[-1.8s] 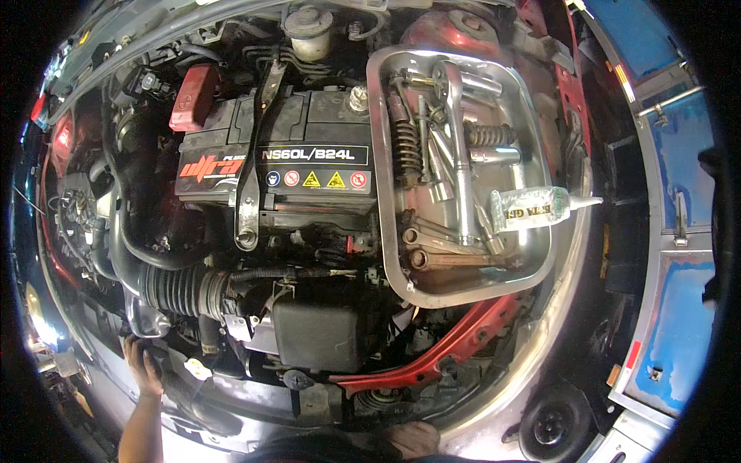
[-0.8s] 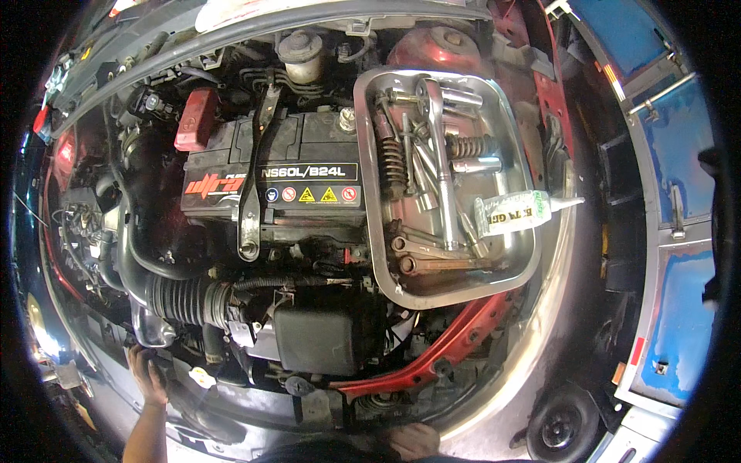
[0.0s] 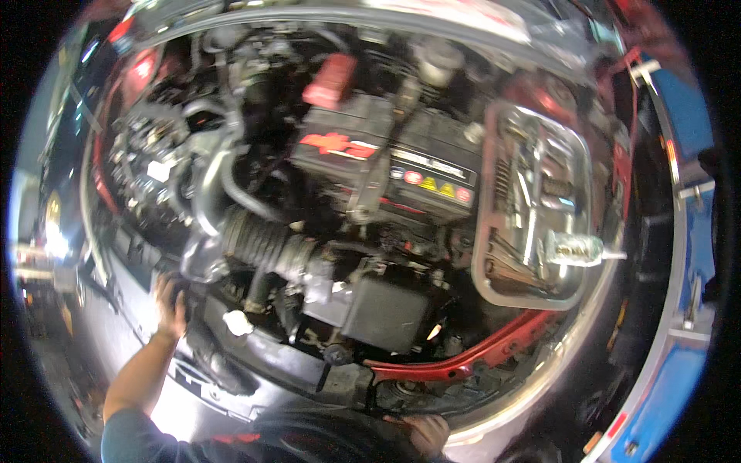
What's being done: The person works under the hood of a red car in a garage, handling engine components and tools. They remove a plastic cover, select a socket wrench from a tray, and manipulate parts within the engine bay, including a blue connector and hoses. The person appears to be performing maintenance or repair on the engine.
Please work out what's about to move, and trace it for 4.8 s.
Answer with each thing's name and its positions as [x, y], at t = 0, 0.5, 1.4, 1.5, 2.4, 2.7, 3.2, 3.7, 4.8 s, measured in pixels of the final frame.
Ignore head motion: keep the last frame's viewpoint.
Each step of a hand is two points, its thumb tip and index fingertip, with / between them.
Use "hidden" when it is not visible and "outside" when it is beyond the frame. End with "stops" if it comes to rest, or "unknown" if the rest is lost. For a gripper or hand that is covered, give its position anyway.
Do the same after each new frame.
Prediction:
left hand: [180, 296]/[178, 285] [194, 280]/[190, 272] [193, 262]/[185, 246] [165, 244]/[157, 231] [152, 241]/[146, 232] stops
right hand: [391, 434]/[390, 423] [402, 400]/[407, 395] [410, 359]/[442, 349] [416, 360]/[445, 352] [442, 363]/[462, 357] [438, 363]/[457, 356] [437, 363]/[459, 355] [431, 364]/[447, 356] [420, 365]/[441, 357]

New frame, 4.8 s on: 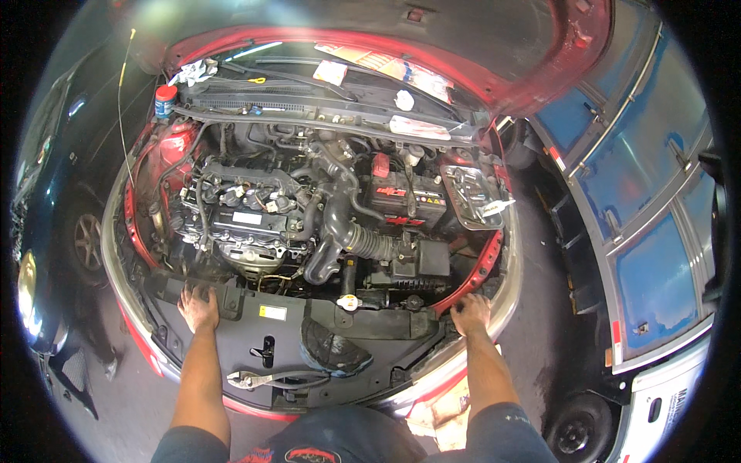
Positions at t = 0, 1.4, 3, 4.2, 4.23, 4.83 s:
chrome ratchet wrench with socket: [465, 192] [465, 192] [460, 191] [493, 193] stops
left hand: [211, 291]/[200, 287] [206, 288]/[191, 286] [405, 352]/[390, 339] [444, 229]/[439, 216] [446, 218]/[440, 206] [449, 176]/[439, 166]
right hand: [452, 308]/[460, 302] [448, 307]/[455, 300] [453, 205]/[461, 187] [508, 163]/[494, 168] stops

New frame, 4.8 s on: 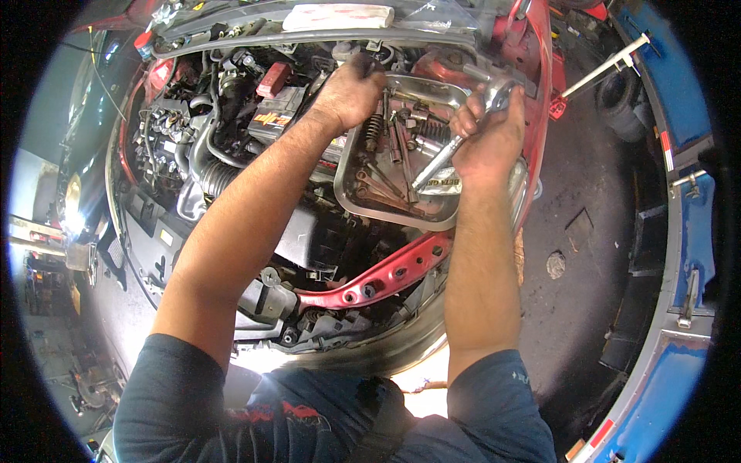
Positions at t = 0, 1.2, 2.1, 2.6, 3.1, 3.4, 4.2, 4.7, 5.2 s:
handful of steel bolts: [390, 118] [390, 118] [407, 105] [400, 102] [371, 112] [372, 113] [380, 99] [379, 88] [378, 78]
left hand: [391, 94]/[378, 75] [396, 99]/[396, 89] [409, 115]/[406, 105] [409, 114]/[405, 104] [367, 84]/[397, 85] [366, 89]/[398, 86] [383, 91]/[388, 94] [407, 82]/[400, 83] [420, 101]/[402, 88]

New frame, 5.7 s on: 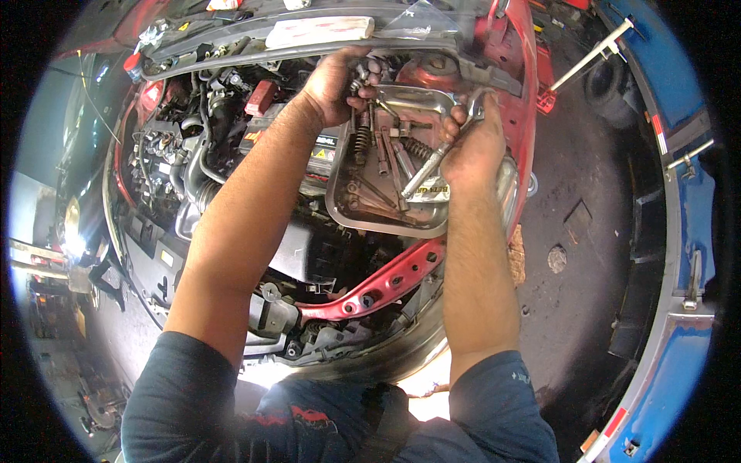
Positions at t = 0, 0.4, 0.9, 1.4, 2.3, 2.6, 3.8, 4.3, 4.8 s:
chrome ratchet wrench with socket: [445, 149] [445, 149] [443, 152] [443, 152] [441, 151] [420, 155] [408, 147] stops
handful of steel bolts: [360, 80] [357, 85] [352, 93] [367, 120] [381, 134] [381, 134] hidden hidden hidden
left hand: [367, 52]/[376, 68] [371, 113]/[369, 99] [360, 61]/[356, 75] [373, 85]/[393, 100] [276, 171]/[279, 156] [220, 303]/[215, 290] [237, 297]/[231, 287] [230, 307]/[230, 299] [149, 285]/[147, 279]
right hand: [492, 96]/[470, 100] [489, 95]/[468, 100] [489, 95]/[467, 100] [492, 96]/[469, 100] [466, 98]/[459, 97] [416, 121]/[413, 117] unknown

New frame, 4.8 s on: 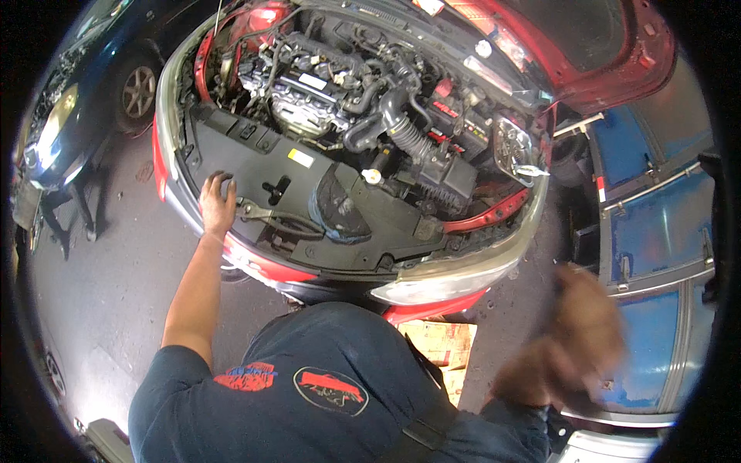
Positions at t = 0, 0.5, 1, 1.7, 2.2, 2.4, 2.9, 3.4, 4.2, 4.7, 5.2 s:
left hand: [234, 186]/[229, 178] [231, 208]/[227, 198] stops
right hand: [567, 322]/[573, 308] [418, 247]/[431, 242] stops

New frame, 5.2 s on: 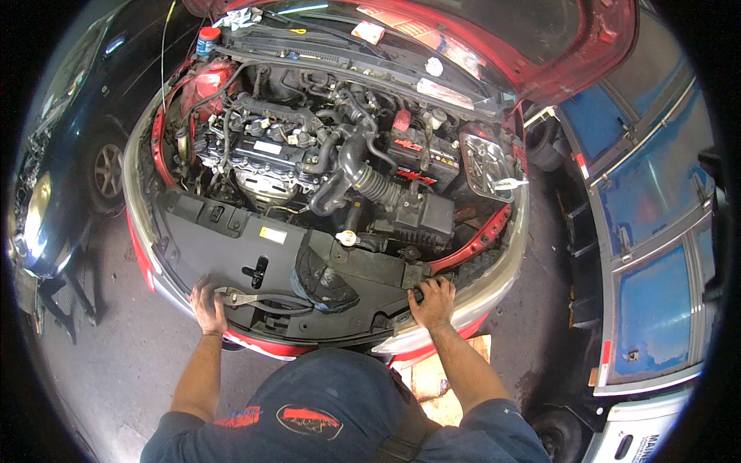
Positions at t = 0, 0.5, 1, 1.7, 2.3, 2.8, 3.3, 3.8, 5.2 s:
left hand: [217, 295]/[213, 285] [217, 295]/[212, 285] [217, 295]/[213, 285] [274, 168]/[266, 166] [376, 75]/[355, 65] [377, 80]/[368, 70] [377, 79]/[371, 73] [379, 78]/[363, 74] [379, 82]/[363, 81]

